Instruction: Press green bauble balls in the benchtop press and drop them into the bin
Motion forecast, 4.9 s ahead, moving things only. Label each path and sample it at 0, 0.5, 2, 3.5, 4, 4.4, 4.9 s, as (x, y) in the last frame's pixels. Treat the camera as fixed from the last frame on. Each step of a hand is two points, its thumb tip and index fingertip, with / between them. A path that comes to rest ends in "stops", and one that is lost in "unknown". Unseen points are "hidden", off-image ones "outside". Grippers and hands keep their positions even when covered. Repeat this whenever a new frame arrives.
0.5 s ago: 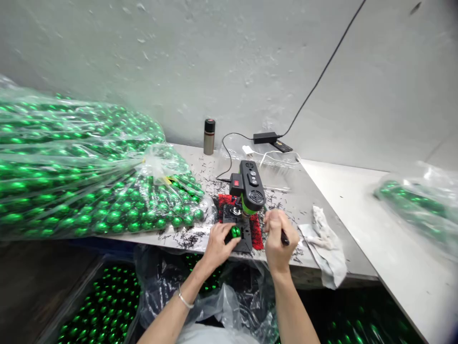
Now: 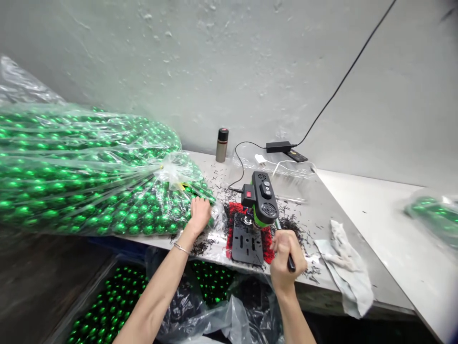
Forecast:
black press lever handle: (290, 261) (290, 260) (276, 270) (289, 264) (296, 254) (293, 259) (290, 263)
green bauble ball: hidden (226, 221) (248, 239) hidden hidden hidden hidden
green bauble ball: hidden hidden hidden (219, 209) (242, 234) (247, 239) (249, 238)
left hand: (210, 207)/(211, 207) (228, 219)/(227, 212) (250, 242)/(249, 233) (220, 206)/(220, 203) (246, 236)/(243, 230) (248, 242)/(248, 233) (251, 242)/(249, 233)
right hand: (282, 237)/(274, 251) (283, 236)/(274, 250) (274, 255)/(264, 260) (282, 240)/(271, 250) (287, 230)/(279, 246) (285, 234)/(276, 250) (281, 239)/(273, 253)

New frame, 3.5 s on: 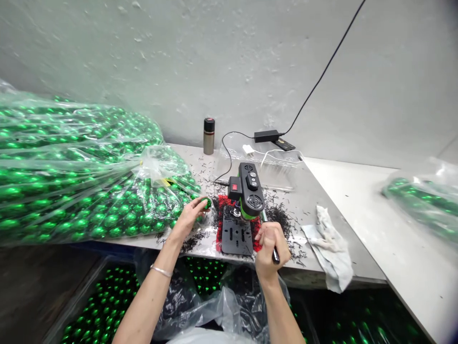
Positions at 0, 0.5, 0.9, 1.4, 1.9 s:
black press lever handle: (275, 254) (282, 245) (279, 250) stops
green bauble ball: (207, 204) (232, 227) (236, 231) (239, 230) (229, 232)
left hand: (207, 200)/(208, 197) (236, 229)/(233, 222) (238, 234)/(237, 225) (241, 233)/(239, 225) (233, 238)/(230, 227)
right hand: (268, 231)/(258, 242) (273, 221)/(265, 238) (271, 226)/(263, 242) stops

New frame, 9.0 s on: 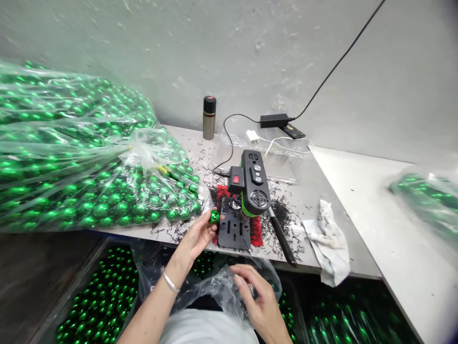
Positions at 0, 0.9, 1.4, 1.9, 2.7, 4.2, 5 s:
black press lever handle: (283, 241) (283, 241) (287, 252) (273, 255) (258, 257) (276, 260) (283, 257)
green bauble ball: (214, 217) (233, 225) (236, 223) (237, 224) (237, 223) hidden hidden
left hand: (212, 213)/(216, 209) (236, 227)/(235, 217) (238, 227)/(237, 217) (239, 229)/(238, 217) (240, 228)/(239, 217) (214, 211)/(217, 204) (220, 212)/(220, 206)
right hand: (237, 279)/(229, 272) (250, 278)/(242, 271) (267, 245)/(264, 233) unknown

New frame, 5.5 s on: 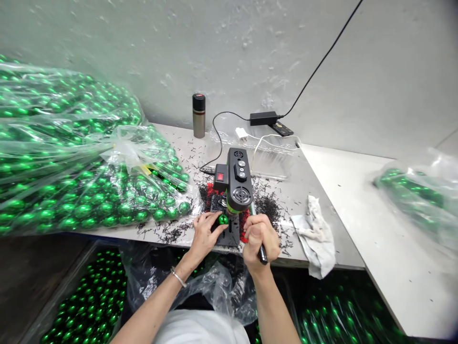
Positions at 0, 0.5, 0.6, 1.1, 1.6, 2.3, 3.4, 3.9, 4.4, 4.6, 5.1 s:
black press lever handle: (261, 252) (260, 253) (260, 253) (249, 255) (248, 253) (265, 245) (261, 248) (268, 242) (266, 246) (261, 252) (249, 255)
green bauble ball: (223, 220) (224, 221) (226, 221) (227, 221) (226, 222) (201, 260) hidden hidden hidden hidden hidden
green bauble ball: hidden hidden hidden hidden hidden hidden (177, 182) (204, 210) (226, 220) stops
left hand: (225, 224)/(224, 214) (226, 225)/(227, 216) (228, 225)/(228, 216) (229, 227)/(229, 216) (230, 226)/(228, 216) (205, 264)/(204, 243) (185, 180)/(184, 178) (206, 212)/(206, 204) (226, 225)/(226, 214) stops
right hand: (253, 227)/(244, 240) (252, 229)/(245, 241) (252, 229)/(244, 241) (248, 240)/(237, 244) (246, 240)/(236, 243) (256, 219)/(248, 236) (253, 224)/(245, 238) (259, 216)/(249, 234) (256, 220)/(248, 236) (253, 228)/(245, 240) (247, 240)/(237, 243)

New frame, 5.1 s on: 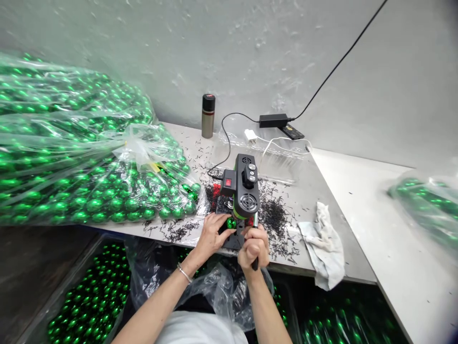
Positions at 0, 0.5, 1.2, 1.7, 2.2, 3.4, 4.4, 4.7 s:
black press lever handle: (255, 261) (255, 260) (269, 257) (269, 257) (272, 255) (254, 261) (271, 259) (267, 259)
green bauble ball: hidden hidden (194, 193) (194, 200) (210, 211) (231, 222) (202, 251) hidden
green bauble ball: hidden hidden hidden hidden (195, 187) (195, 187) (195, 187) (201, 196)
left hand: (234, 228)/(233, 217) (234, 226)/(234, 216) (196, 198)/(197, 195) (196, 204)/(195, 190) (209, 209)/(208, 204) (236, 229)/(233, 217) (209, 242)/(208, 221) (200, 189)/(199, 189)
right hand: (253, 245)/(242, 247) (254, 241)/(245, 249) (263, 229)/(253, 244) (263, 229)/(253, 245) (264, 227)/(255, 243) (254, 245)/(242, 247) (266, 229)/(255, 246) (263, 232)/(253, 247)

